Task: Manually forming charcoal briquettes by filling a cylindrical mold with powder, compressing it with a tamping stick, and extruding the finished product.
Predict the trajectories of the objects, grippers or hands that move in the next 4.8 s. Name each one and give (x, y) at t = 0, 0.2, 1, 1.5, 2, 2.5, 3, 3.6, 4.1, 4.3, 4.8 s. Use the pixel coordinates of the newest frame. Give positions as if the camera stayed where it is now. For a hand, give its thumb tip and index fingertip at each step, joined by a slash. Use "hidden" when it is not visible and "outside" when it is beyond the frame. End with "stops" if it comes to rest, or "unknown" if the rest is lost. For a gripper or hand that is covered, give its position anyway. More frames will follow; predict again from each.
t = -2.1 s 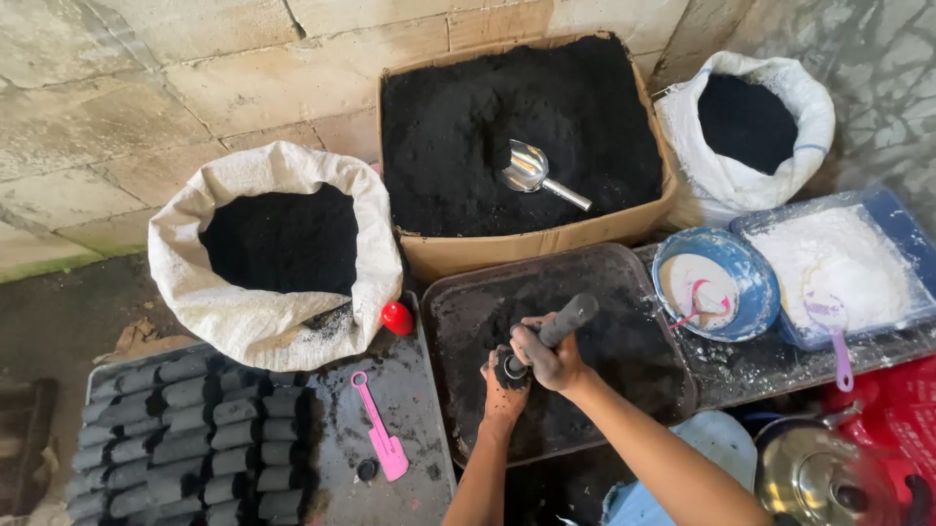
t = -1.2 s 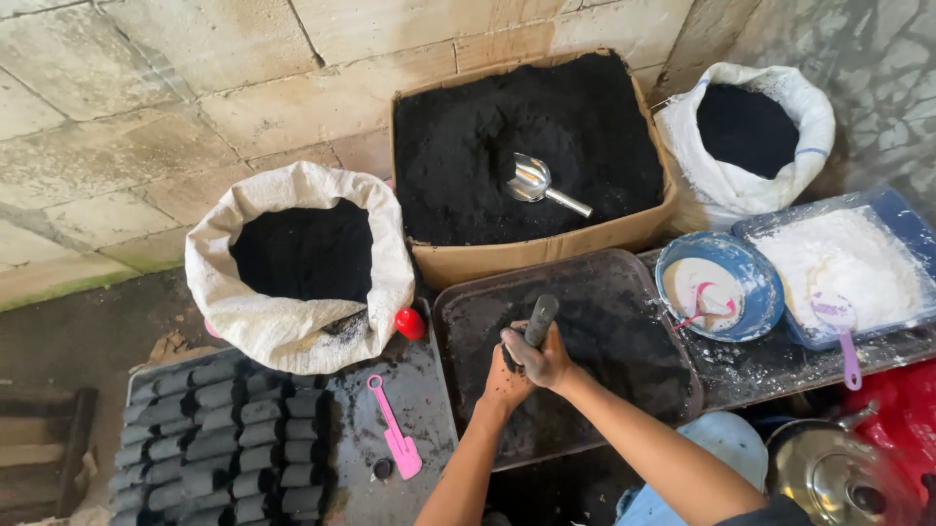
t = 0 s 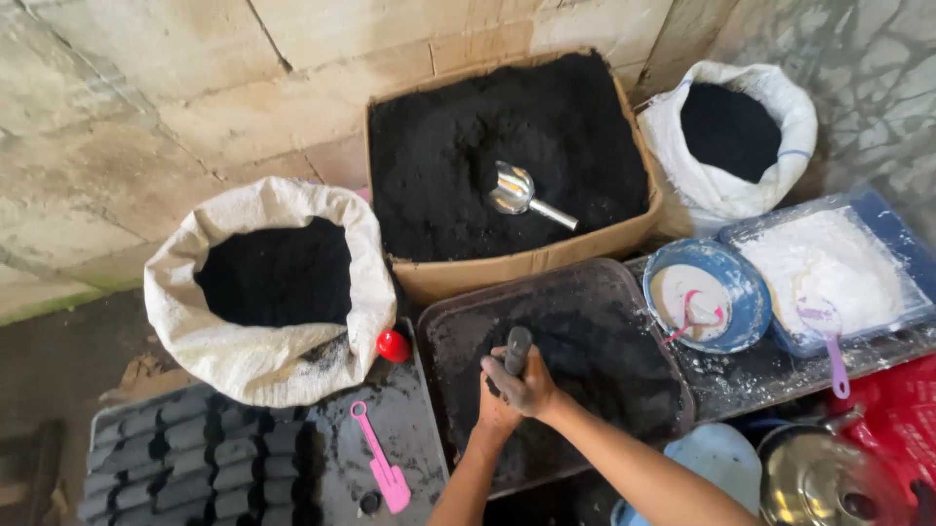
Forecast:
dark tamping stick: (515, 359) (510, 354) (542, 357) (532, 363) (536, 353) (541, 354) (530, 356) (509, 389) (512, 376) (518, 373) (525, 350)
left hand: (520, 354)/(517, 362) (531, 364)/(524, 367) (522, 373)/(507, 368) (517, 379)/(505, 371) (518, 377)/(505, 374) (520, 380)/(509, 374) (518, 375)/(502, 369) (518, 375)/(502, 369) (524, 376)/(505, 368) (520, 378)/(500, 366) (541, 355)/(519, 339)
right hand: (483, 359)/(489, 368) (479, 355)/(498, 381) (506, 337)/(532, 386) (497, 345)/(519, 389) (504, 330)/(521, 379) (508, 331)/(527, 379) (493, 338)/(514, 384) (472, 376)/(503, 410) (474, 360)/(511, 396) (478, 356)/(509, 397) (487, 334)/(518, 375)

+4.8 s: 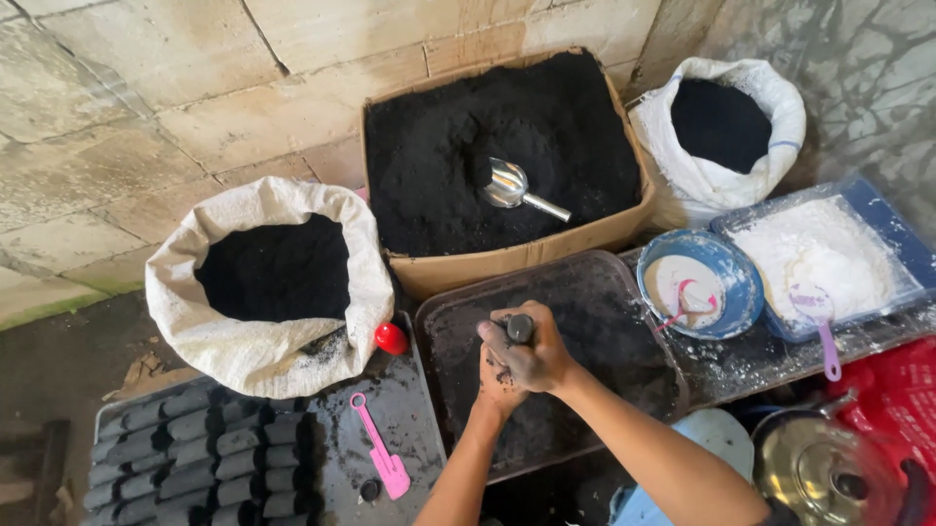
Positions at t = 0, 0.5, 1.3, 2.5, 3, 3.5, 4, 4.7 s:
dark tamping stick: (518, 336) (505, 331) (518, 347) (538, 354) (515, 350) (514, 355) (514, 363) (527, 336)
left hand: (537, 347)/(516, 332) (537, 356)/(514, 339) (522, 386)/(510, 368) (517, 387)/(508, 367) (524, 375)/(490, 326) (511, 352)/(512, 342) (496, 359)/(522, 373) (527, 394)/(511, 375)
right hand: (481, 321)/(512, 360) (470, 324)/(510, 345) (489, 335)/(502, 373) (504, 344)/(524, 378) (476, 340)/(492, 377) (483, 351)/(492, 353) (491, 350)/(499, 368) (497, 314)/(512, 358)

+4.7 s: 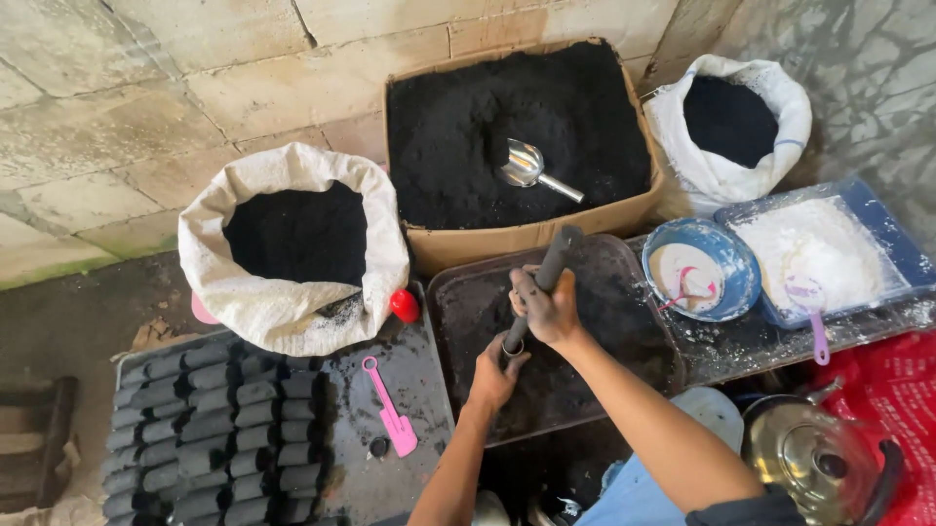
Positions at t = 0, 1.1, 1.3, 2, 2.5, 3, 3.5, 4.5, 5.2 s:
dark tamping stick: (540, 289) (524, 311) (524, 310) (525, 289) (508, 304) (524, 319) (528, 313) (518, 333) (530, 306)
left hand: (531, 355)/(517, 338) (539, 326)/(535, 312) (539, 323)/(534, 311) (528, 352)/(513, 340) (519, 349)/(516, 339) (527, 342)/(524, 339) (531, 335)/(525, 348) (528, 334)/(519, 349) (531, 340)/(522, 357)
right hand: (512, 268)/(525, 309) (494, 304)/(515, 330) (493, 302)/(521, 326) (498, 273)/(511, 316) (482, 296)/(500, 327) (494, 308)/(520, 336) (499, 305)/(527, 328) (489, 317)/(515, 341) (498, 299)/(527, 319)

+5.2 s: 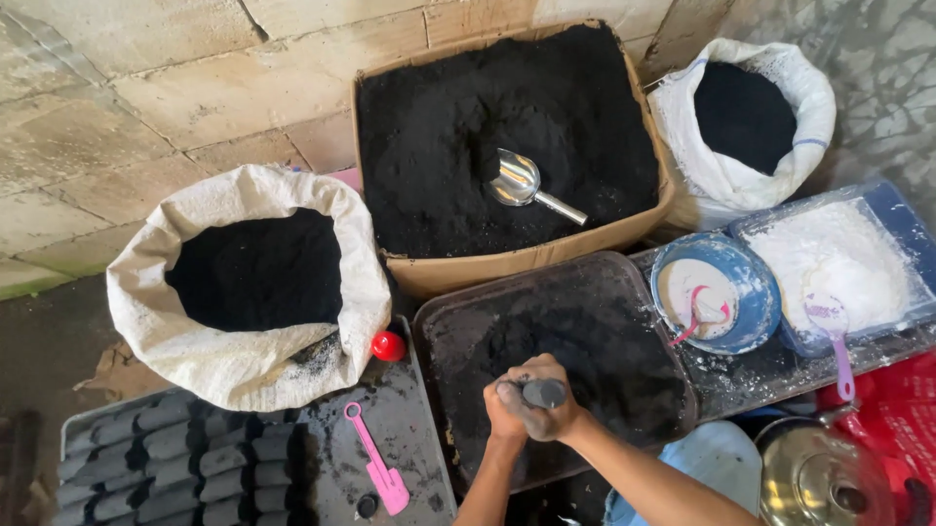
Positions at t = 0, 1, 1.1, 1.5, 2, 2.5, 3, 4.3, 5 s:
dark tamping stick: (538, 393) (540, 403) (540, 400) (531, 379) (532, 385) (552, 388) (527, 380) (563, 401) (554, 376)
left hand: (535, 389)/(525, 406) (532, 388)/(519, 408) (531, 386)/(518, 407) (529, 384)/(516, 405) (527, 382)/(512, 405) (537, 390)/(519, 408) (533, 380)/(518, 395) (533, 387)/(510, 376) (535, 388)/(512, 374)
right hand: (500, 387)/(535, 405) (508, 391)/(526, 429) (504, 388)/(524, 426) (498, 368)/(518, 410) (504, 373)/(524, 416) (514, 377)/(536, 419) (495, 379)/(510, 401) (523, 385)/(543, 427) (515, 366)/(534, 404)

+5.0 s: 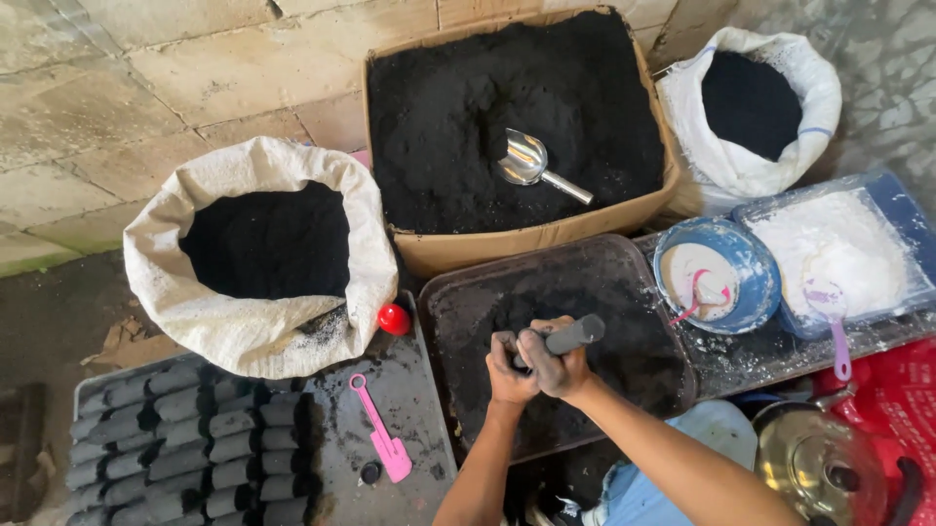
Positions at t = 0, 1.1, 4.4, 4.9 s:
metal cylindrical mold: (518, 361) (523, 387) (550, 390) (548, 389)
left hand: (537, 362)/(514, 350) (539, 388)/(510, 363) (550, 373)/(559, 385) (548, 375)/(555, 383)

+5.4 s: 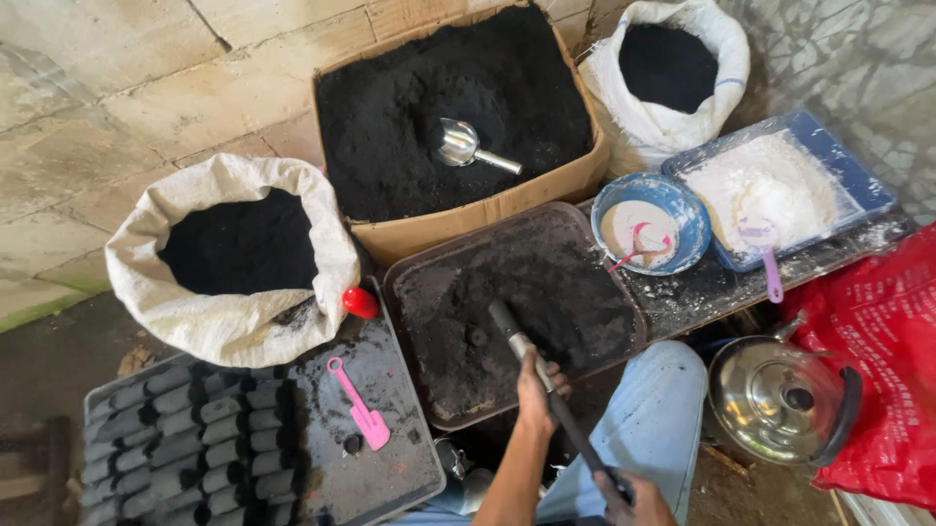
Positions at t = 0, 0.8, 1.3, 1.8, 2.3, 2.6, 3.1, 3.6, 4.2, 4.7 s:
dark tamping stick: (581, 443) (585, 367) (567, 297) (554, 298) stops
metal cylindrical mold: (529, 359) (424, 315) (432, 333) stops
cylindrical charcoal briquette: (503, 319) (506, 320) (494, 323) (480, 326) (477, 334) (470, 346) (464, 358) (475, 346) (337, 381) (262, 387)
left hand: (533, 346)/(540, 359) (440, 311)/(428, 318) (498, 339)/(521, 319) (496, 322)/(496, 319) (475, 340)/(473, 318) (451, 342)/(445, 321) (433, 345)/(438, 342) (451, 359)/(453, 350) (364, 405)/(370, 394) (378, 418)/(380, 411)
right hand: (597, 467)/(593, 481) (609, 407)/(608, 413) (562, 342)/(565, 347) (538, 353)/(552, 346) (465, 351)/(481, 326) (467, 357)/(478, 343) (459, 374)/(469, 349) (469, 361)/(483, 337) (332, 393)/(346, 385) (259, 398)/(272, 380)

